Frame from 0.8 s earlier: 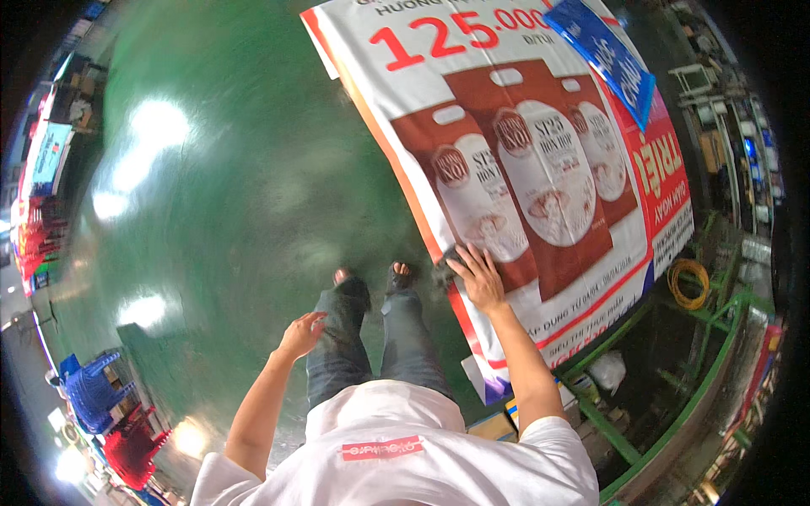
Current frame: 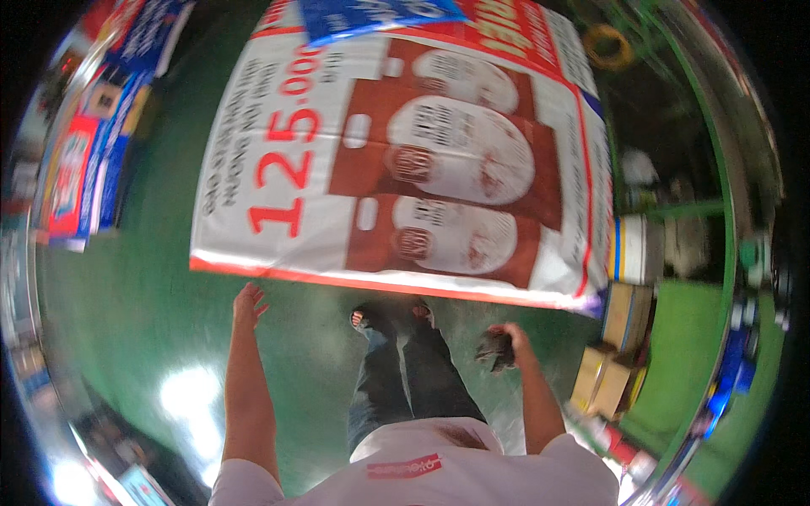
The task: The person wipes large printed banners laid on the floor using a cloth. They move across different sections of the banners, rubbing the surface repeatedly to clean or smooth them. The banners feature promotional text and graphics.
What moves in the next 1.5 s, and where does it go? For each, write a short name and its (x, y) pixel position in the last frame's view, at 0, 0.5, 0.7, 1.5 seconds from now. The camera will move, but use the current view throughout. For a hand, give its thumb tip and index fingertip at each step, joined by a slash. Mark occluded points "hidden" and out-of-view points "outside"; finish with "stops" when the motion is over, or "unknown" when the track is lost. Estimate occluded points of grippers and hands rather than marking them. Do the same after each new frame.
large rice advertisement banner: (424, 142) (447, 150) (447, 143) (422, 145)
dark wiping cloth: (495, 349) (539, 314) (541, 321) (551, 320)
left hand: (249, 283)/(252, 281) (234, 270)/(241, 267) (230, 274)/(235, 272) (245, 287)/(244, 288)
right hand: (505, 322)/(492, 326) (566, 298)/(547, 297) (564, 311)/(553, 308) (568, 303)/(559, 301)

